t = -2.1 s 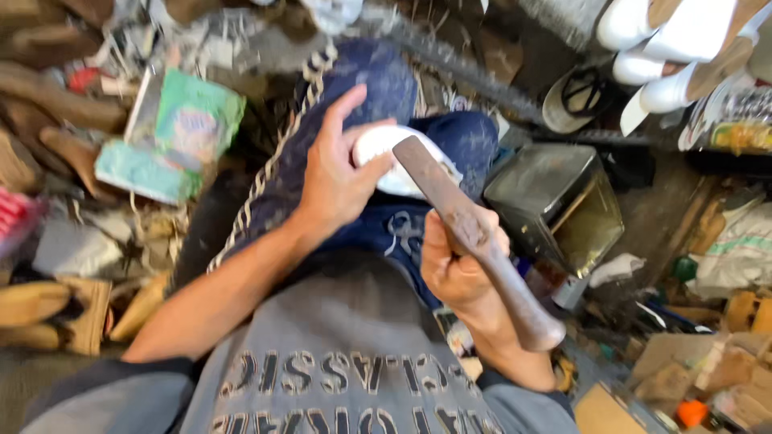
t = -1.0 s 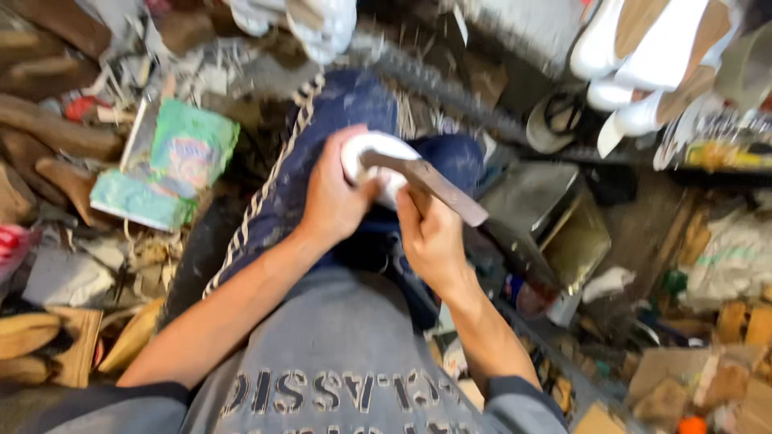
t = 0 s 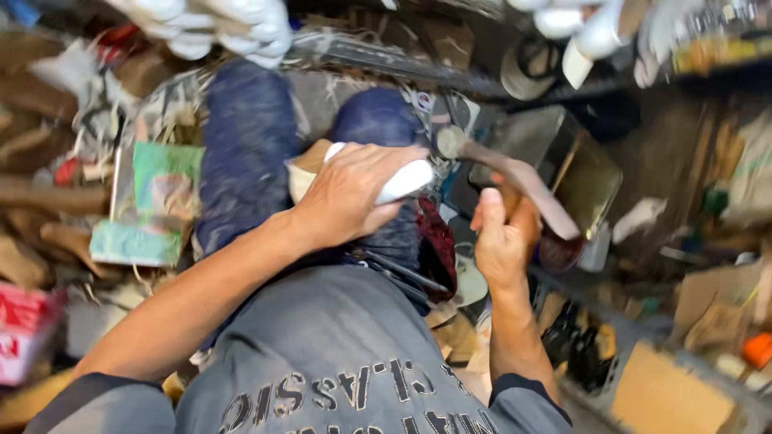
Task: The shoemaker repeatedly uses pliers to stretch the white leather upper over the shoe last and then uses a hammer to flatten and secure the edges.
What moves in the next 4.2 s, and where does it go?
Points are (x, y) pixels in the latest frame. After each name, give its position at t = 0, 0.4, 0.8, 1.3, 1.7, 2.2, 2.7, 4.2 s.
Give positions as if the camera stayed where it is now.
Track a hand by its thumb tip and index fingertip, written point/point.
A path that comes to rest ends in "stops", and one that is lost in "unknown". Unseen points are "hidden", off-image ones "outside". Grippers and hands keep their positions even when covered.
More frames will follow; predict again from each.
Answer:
white leather shoe on wooden last: (359, 175) (385, 173) (395, 167) (398, 162) (389, 162) (395, 160) (363, 185) (319, 162)
cobbler's hammer with wooden handle: (509, 181) (516, 210) (545, 202) (548, 181) (510, 179) (509, 165) (479, 197) (451, 223)
left hand: (398, 209)/(422, 161) (431, 201)/(435, 170) (434, 192)/(437, 167) (430, 186)/(436, 163) (428, 186)/(432, 165) (426, 183)/(428, 160) (319, 192)/(384, 193) (211, 139)/(308, 170)
right hand: (492, 198)/(491, 185) (494, 219)/(482, 210) (479, 196)/(480, 189) (494, 189)/(485, 195) (516, 181)/(499, 199) (486, 175)/(483, 215) (458, 211)/(445, 233) (349, 252)/(350, 227)

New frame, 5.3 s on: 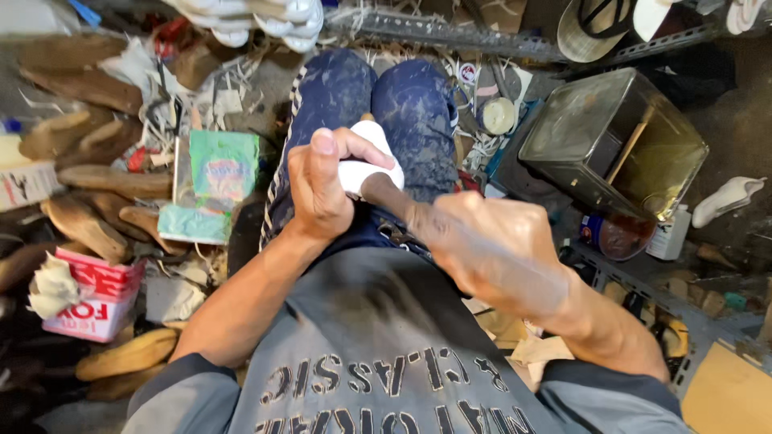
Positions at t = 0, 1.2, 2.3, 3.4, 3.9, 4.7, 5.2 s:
white leather shoe on wooden last: (365, 159) (372, 113) (369, 120) (372, 115) (361, 125) (338, 121) (347, 127)
cobbler's hammer with wooden handle: (452, 235) (546, 167) (512, 131) (523, 183) (507, 111) outside outside
left hand: (323, 143)/(388, 173) (423, 190)/(416, 140) (382, 155)/(361, 122) (388, 154)/(363, 114) (380, 199)/(371, 179) (289, 103)/(349, 93) (284, 108)/(353, 98)
right hand: (444, 203)/(384, 188) (525, 177)/(508, 193) (464, 140)/(461, 114) (478, 186)/(469, 151) (486, 113)/(480, 102) (420, 62)/(430, 31) (421, 89)/(425, 79)

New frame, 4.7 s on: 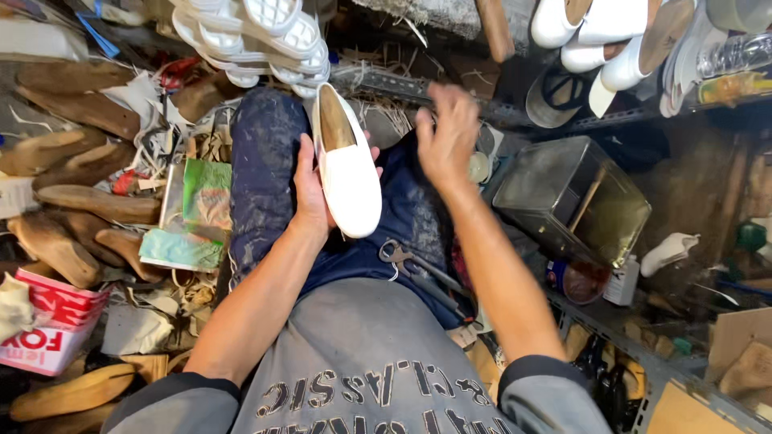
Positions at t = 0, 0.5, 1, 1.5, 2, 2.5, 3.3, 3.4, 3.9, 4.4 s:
white leather shoe on wooden last: (346, 163) (353, 169) (357, 165) (357, 165) (361, 165) (376, 193) (381, 194) (383, 193) (390, 194) (384, 187)
dark metal pliers: (420, 272) (420, 272) (420, 272) (420, 272) (423, 269) (447, 184) (451, 141) (451, 142) (479, 170) (436, 264)
left hand: (308, 144)/(358, 140) (300, 148)/(360, 144) (306, 146)/(365, 143) (306, 147)/(367, 142) (303, 145)/(371, 139) (378, 213)/(354, 154) (384, 161)/(372, 138) (384, 152)/(377, 140) (404, 201)/(380, 155) (385, 224)/(383, 150)
right hand: (422, 120)/(432, 97) (419, 141)/(422, 133) (423, 135)/(425, 129) (436, 133)/(432, 124) (437, 281)/(437, 271) (410, 214)/(423, 198) (402, 175)/(426, 161) (409, 173)/(427, 160) (426, 204)/(434, 191) (431, 288)/(410, 277)

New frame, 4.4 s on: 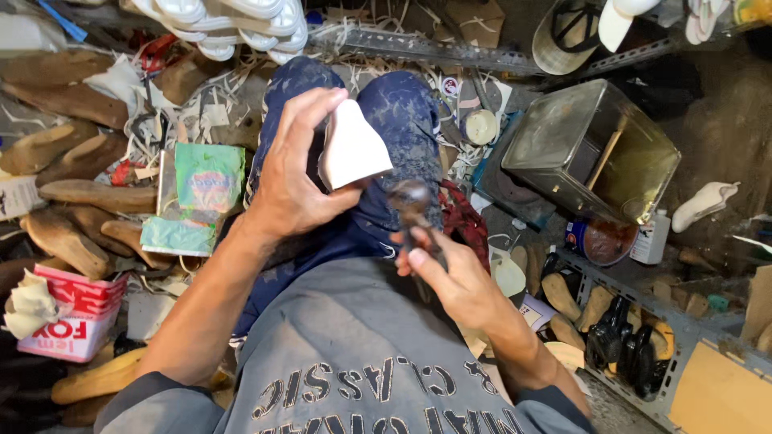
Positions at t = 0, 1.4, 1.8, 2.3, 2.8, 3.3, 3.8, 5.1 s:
white leather shoe on wooden last: (352, 147) (353, 209) (348, 133) (369, 151) (352, 117) (357, 113) (373, 142) (382, 141)
dark metal pliers: (416, 229) (426, 256) (399, 224) (410, 222) (387, 180) (405, 209) (407, 198) (417, 188)
left hand: (358, 189)/(341, 102) (368, 254)/(297, 196) (362, 173)/(332, 86) (385, 179)/(361, 106) (356, 149)/(339, 69) (353, 175)/(344, 58) (387, 93)/(395, 67) (390, 88)/(397, 65)
right hand: (417, 255)/(396, 245) (435, 276)/(432, 265) (403, 256)/(393, 235) (410, 253)/(396, 245) (391, 209)/(389, 194) (408, 244)/(403, 258) (406, 232)/(392, 221) (417, 224)/(399, 220)

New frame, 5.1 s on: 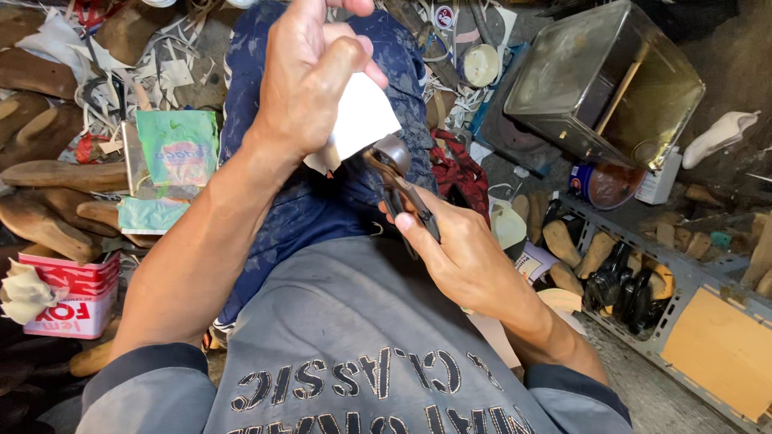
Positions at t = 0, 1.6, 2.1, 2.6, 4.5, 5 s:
white leather shoe on wooden last: (357, 121) (303, 110) (340, 185) (315, 106) (337, 136) (344, 172)
cobbler's hammer with wooden handle: hidden outside hidden hidden (455, 76) hidden
dark metal pliers: (401, 187) (392, 171) (409, 226) stops
left hand: (361, 52)/(368, 19) (323, 128)/(281, 40) (386, 247)/(327, 191) (335, 128)/(308, 57) (359, 109)/(352, 49) (369, 215)/(317, 128)
right hand: (404, 222)/(385, 213) (383, 214)/(393, 217) unknown

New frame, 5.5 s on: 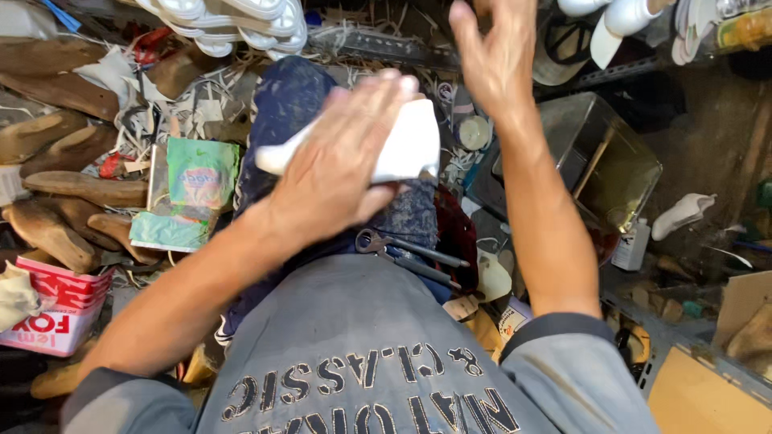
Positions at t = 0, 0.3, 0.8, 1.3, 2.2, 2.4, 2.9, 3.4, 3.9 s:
white leather shoe on wooden last: (356, 145) (353, 160) (364, 168) (353, 174) (358, 169) (368, 170) (369, 165) (372, 170) (365, 165)
left hand: (371, 194)/(396, 106) (365, 187)/(365, 149) (363, 190)/(373, 158) (377, 219)/(378, 176) (374, 176)/(362, 135) (365, 177)/(356, 145) (359, 167)/(352, 142) (362, 165)/(356, 137) (353, 168)/(344, 139)

